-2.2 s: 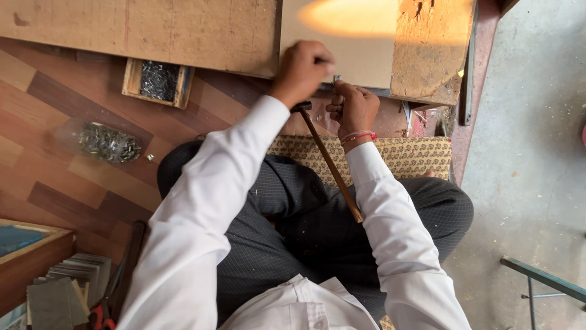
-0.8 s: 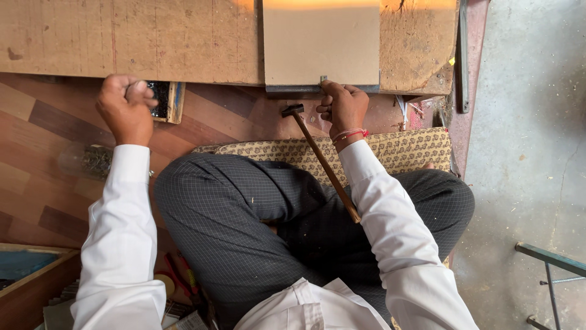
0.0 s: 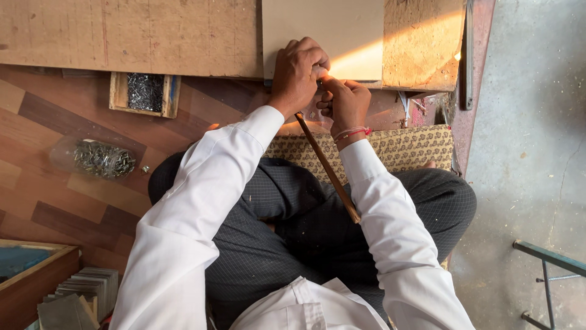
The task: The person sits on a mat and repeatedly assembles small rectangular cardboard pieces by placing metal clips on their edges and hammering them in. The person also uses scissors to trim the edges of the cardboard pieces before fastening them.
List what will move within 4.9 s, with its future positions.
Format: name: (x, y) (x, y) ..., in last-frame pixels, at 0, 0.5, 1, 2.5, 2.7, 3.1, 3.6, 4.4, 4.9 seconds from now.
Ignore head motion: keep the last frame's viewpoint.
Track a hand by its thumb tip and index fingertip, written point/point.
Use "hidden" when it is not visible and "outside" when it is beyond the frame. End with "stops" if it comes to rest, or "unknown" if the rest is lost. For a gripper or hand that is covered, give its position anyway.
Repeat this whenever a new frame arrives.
wooden-handled hammer: (320, 158) (320, 158) (320, 158) (345, 128) (359, 115) (365, 111) (340, 123) (365, 129) (359, 130)
left hand: (320, 68)/(320, 70) (318, 67)/(321, 68) (323, 69)/(322, 71) (328, 68)/(327, 69) (329, 69)/(325, 69) (310, 65)/(324, 55) (307, 64)/(320, 47) (196, 72)/(194, 69) (158, 87)/(163, 86)
right hand: (327, 75)/(329, 87) (328, 76)/(327, 86) (331, 75)/(327, 85) (349, 162)/(359, 136) (354, 161)/(364, 136) (356, 162)/(375, 139) (351, 159)/(360, 134) (355, 156)/(371, 132) (350, 153)/(364, 129)

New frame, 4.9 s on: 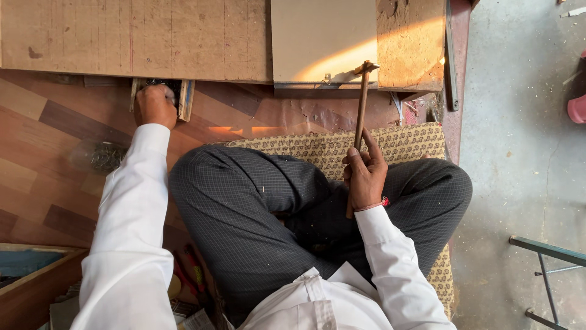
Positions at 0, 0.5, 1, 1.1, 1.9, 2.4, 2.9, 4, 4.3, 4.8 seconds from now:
wooden-handled hammer: (359, 128) (352, 129) (354, 134) (354, 133) (355, 127) (355, 122) (360, 116) (357, 130) stops
left hand: (169, 98)/(172, 97) (146, 96)/(145, 86) (292, 70)/(295, 65) (312, 67)/(314, 66) (323, 75)/(322, 76) (325, 73)/(328, 79) (314, 71)/(319, 72) (317, 81)/(322, 80) (316, 75)/(317, 78) (318, 67)/(323, 64)
right hand: (352, 150)/(363, 129) (343, 151)/(355, 129) (349, 149)/(352, 131) (350, 150)/(352, 132) (345, 156)/(358, 134) (355, 157)/(362, 132) (363, 156)/(372, 131) (349, 152)/(361, 130) stops

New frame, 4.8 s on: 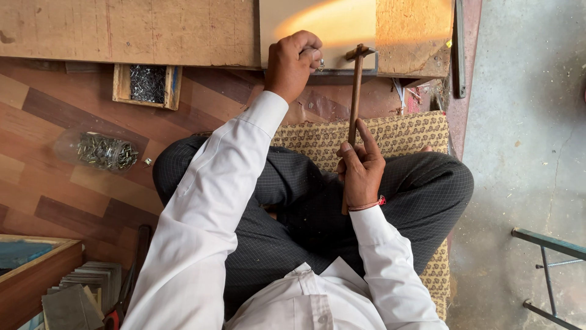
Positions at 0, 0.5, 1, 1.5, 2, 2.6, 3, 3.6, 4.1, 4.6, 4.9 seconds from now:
wooden-handled hammer: (354, 119) (353, 117) (350, 114) (349, 108) (356, 111) (340, 117) (344, 122) (346, 117) (356, 104) (382, 129) (382, 128)
rectangular cardboard piece: (318, 27) (318, 27) (318, 27) (318, 27) (318, 27) (318, 27) (318, 27) (318, 27) (318, 27) (315, 19) outside
left hand: (314, 51)/(320, 47) (318, 55)/(318, 58) (318, 59)/(321, 60) (323, 59)/(322, 62) (303, 62)/(321, 54) (308, 60)/(322, 57) (309, 62)/(323, 60) (309, 67)/(323, 65) (312, 64)/(322, 59) (323, 68)/(331, 42) (287, 8)/(286, 1)
right hand: (343, 144)/(359, 120) (343, 145)/(358, 121) (343, 148)/(357, 122) (351, 151)/(359, 127) (354, 153)/(366, 126) (352, 152)/(357, 126) (355, 152)/(360, 127) (353, 155)/(362, 130) (355, 155)/(363, 132) (381, 139)/(392, 118) (369, 142)/(385, 120)

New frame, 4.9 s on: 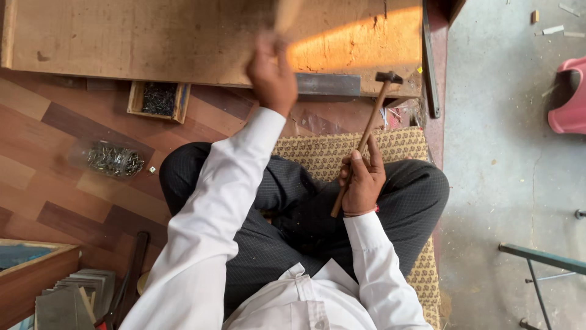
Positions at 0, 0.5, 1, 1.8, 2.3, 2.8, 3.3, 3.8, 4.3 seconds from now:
wooden-handled hammer: (365, 138) (356, 136) (322, 122) (333, 111) (317, 122) (376, 127) (339, 153) stops
rectangular cardboard piece: (287, 15) (301, 35) (307, 44) (306, 43) (307, 42) (307, 33) (333, 19) outside hidden
left hand: (283, 39)/(282, 34) (291, 74)/(279, 84) (281, 66)/(248, 45) (284, 67)/(252, 49) (281, 68)/(252, 47) (280, 52)/(262, 45) (323, 106)/(317, 83) (311, 45)/(309, 37) outside
right hand: (356, 153)/(370, 134) (344, 163)/(359, 139) (330, 153)/(331, 129) (340, 151)/(344, 128) (329, 147)/(329, 124) (373, 136)/(379, 123) (355, 106)/(346, 103) (386, 93)/(370, 89) (343, 104)/(337, 100)

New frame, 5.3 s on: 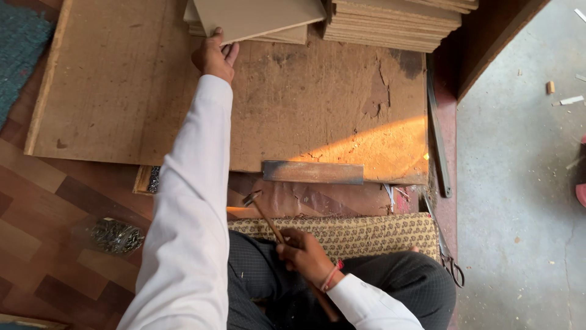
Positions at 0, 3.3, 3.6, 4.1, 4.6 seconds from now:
rectangular cardboard piece: (256, 13) (258, 108) (262, 104) (265, 111) (275, 125)
large metal scissors: (444, 248) (342, 178) (336, 182) (328, 170) (325, 164)
left hand: (222, 22)/(221, 25) (227, 62)/(215, 48) (233, 68)/(214, 25) (254, 79)/(221, 6) (273, 97)/(247, 20)
right hand: (279, 246)/(277, 234) (340, 198)/(360, 172) (328, 204)/(352, 172) (314, 201)/(342, 165) (299, 190)/(334, 158)

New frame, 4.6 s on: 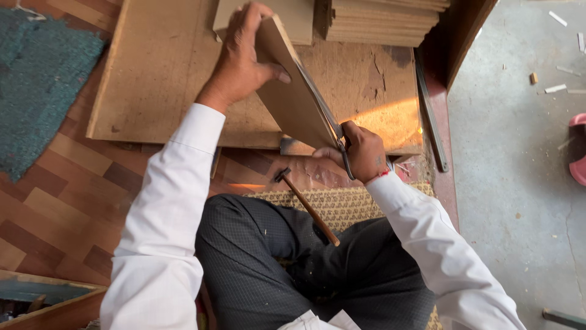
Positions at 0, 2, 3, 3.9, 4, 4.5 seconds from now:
rectangular cardboard piece: (291, 92) hidden (257, 92) (333, 125) (319, 114) (267, 70)
large metal scissors: (331, 124) (382, 130) (444, 148) (272, 199) (291, 193) (339, 175)
right hand: (311, 155)/(340, 130) (351, 156)/(359, 148) (405, 168)/(405, 166) (313, 174)/(307, 156) (323, 180)/(322, 165) (307, 205)/(316, 174)

